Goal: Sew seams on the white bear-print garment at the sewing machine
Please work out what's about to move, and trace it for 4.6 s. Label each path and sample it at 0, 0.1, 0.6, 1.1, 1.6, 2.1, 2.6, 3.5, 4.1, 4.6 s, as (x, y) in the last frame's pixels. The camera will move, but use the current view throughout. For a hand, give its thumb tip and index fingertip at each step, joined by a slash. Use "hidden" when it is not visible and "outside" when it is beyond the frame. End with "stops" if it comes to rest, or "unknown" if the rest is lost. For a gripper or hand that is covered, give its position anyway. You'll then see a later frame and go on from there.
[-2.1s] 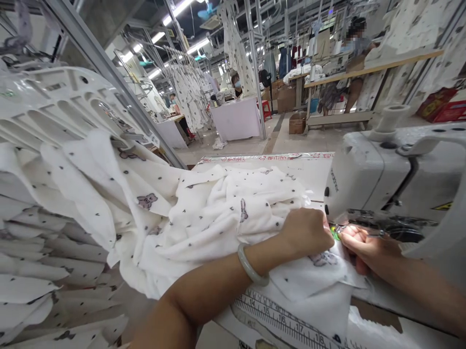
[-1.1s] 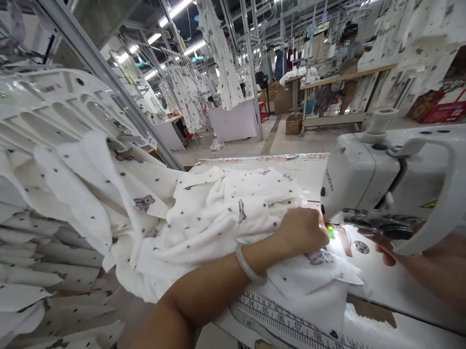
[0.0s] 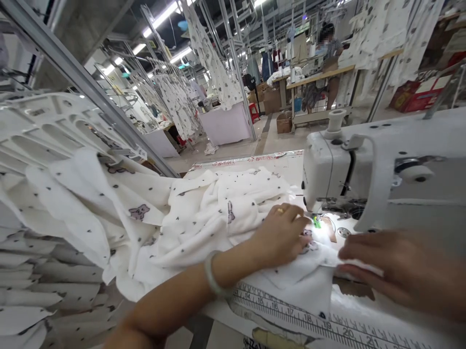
left hand: (312, 240)/(309, 229) (312, 269)/(307, 248) (307, 218)/(295, 232) (313, 260)/(322, 252) (310, 265)/(322, 258) (308, 253)/(319, 246) (307, 258)/(322, 241) (310, 256)/(315, 231) (302, 242)/(314, 234) (309, 256)/(314, 248)
right hand: (340, 267)/(342, 272) (330, 293)/(334, 302) (353, 324)/(318, 323) (326, 324)/(296, 293) (340, 265)/(322, 250) (337, 251)/(317, 247) (337, 245)/(327, 242) (334, 237)/(329, 237) (338, 239)/(343, 250) (339, 293)/(308, 282)

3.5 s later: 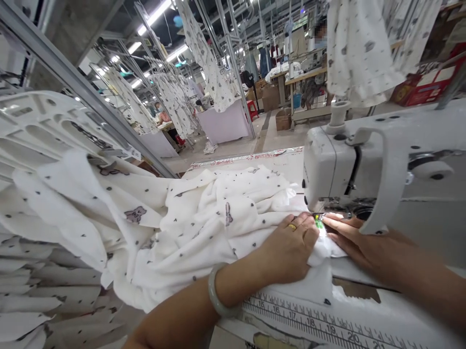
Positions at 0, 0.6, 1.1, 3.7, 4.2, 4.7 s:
left hand: (312, 257)/(316, 231) (304, 242)/(315, 234) (310, 258)/(316, 249) (320, 263)/(328, 259) (315, 258)/(324, 249) (311, 252)/(322, 242)
right hand: (337, 237)/(331, 237) (340, 240)/(346, 251) (343, 298)/(311, 286) (353, 263)/(339, 265) (346, 255)/(319, 236) (347, 252)/(326, 249)

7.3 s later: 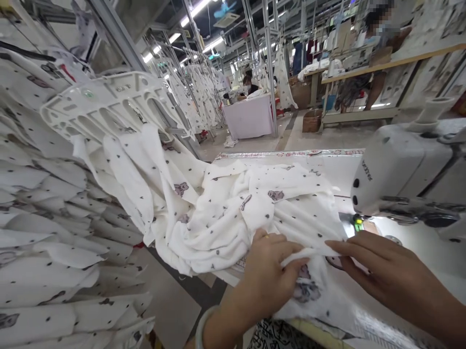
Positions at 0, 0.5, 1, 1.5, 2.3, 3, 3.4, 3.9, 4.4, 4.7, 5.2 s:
white bear-print garment: (248, 219) (250, 221) (250, 221) (253, 220) (258, 216) (255, 211) stops
left hand: (305, 256)/(307, 261) (315, 273)/(322, 273) (307, 281)/(320, 287) (311, 284)/(321, 282) (346, 250)/(360, 241) (323, 242)/(329, 243) (314, 240)/(333, 242) (322, 237)/(326, 243) (313, 227)/(322, 235) (311, 237)/(331, 238) (309, 235)/(319, 243)
right hand: (342, 254)/(329, 244) (335, 273)/(324, 265) (338, 276)/(323, 253) (343, 271)/(344, 272) (336, 262)/(324, 252) (338, 248)/(325, 252) (343, 248)/(328, 248) (342, 263)/(334, 254) (347, 275)/(334, 264) (348, 277)/(335, 264) (346, 273)/(338, 266)

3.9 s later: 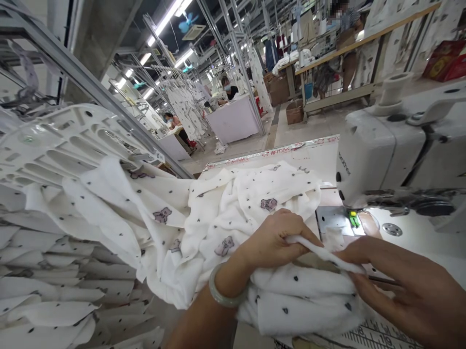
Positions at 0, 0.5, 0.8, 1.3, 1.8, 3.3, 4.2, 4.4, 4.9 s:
left hand: (317, 246)/(322, 251) (306, 235)/(317, 243) (305, 247)/(325, 247) (302, 245)/(314, 254) (315, 247)/(322, 240) (314, 234)/(323, 239) (298, 237)/(314, 243) (302, 236)/(312, 241) (299, 238)/(308, 238)
right hand: (343, 273)/(333, 264) (352, 286)/(334, 277) (353, 288)/(336, 277) (350, 285)/(339, 279) (344, 256)/(333, 236) (341, 274)/(353, 279) (345, 294)/(331, 284) (348, 295)/(332, 284) (347, 284)/(335, 262)

